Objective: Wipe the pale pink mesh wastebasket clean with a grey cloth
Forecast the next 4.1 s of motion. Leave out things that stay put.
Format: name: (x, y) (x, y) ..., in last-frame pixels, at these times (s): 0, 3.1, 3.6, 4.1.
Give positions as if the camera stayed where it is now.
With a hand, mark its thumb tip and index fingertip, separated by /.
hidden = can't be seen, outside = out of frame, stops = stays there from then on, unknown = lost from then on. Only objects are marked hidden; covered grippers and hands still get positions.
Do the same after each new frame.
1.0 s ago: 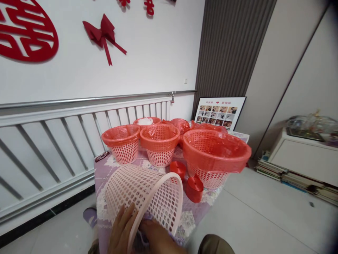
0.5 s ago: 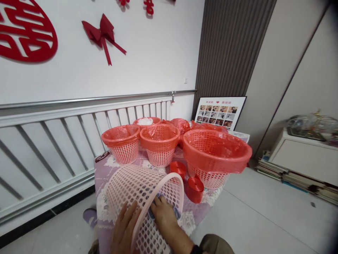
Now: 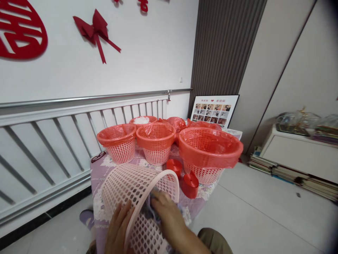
pale pink mesh wastebasket: (140, 200) (132, 201) stops
grey cloth: (152, 205) hidden (162, 188) hidden
left hand: (125, 236)/(130, 213) (130, 231)/(135, 206) (131, 230)/(135, 204) (129, 228)/(135, 202)

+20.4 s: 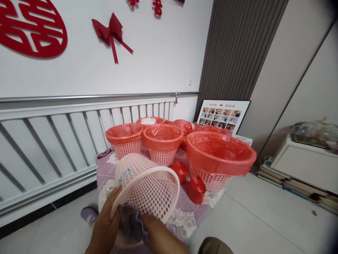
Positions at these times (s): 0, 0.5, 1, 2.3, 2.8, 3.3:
pale pink mesh wastebasket: (145, 192) (150, 190) (153, 190) (152, 188) (153, 187) (147, 191)
grey cloth: hidden (156, 181) (148, 199) hidden hidden (142, 226)
left hand: (118, 207)/(122, 189) (119, 204)/(128, 183) (120, 204)/(131, 183) (119, 207)/(129, 185) (124, 202)/(132, 183) (125, 224)/(127, 214)

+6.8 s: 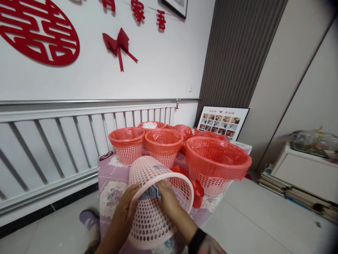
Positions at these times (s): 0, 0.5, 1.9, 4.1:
grey cloth: (150, 192) (159, 194) (162, 196) (139, 223)
left hand: (135, 197)/(140, 188) (138, 197)/(142, 188) (141, 198)/(143, 189) (121, 212)/(136, 192)
right hand: (159, 197)/(152, 182) (150, 195)/(146, 192) (153, 198)/(149, 194) (138, 236)/(131, 218)

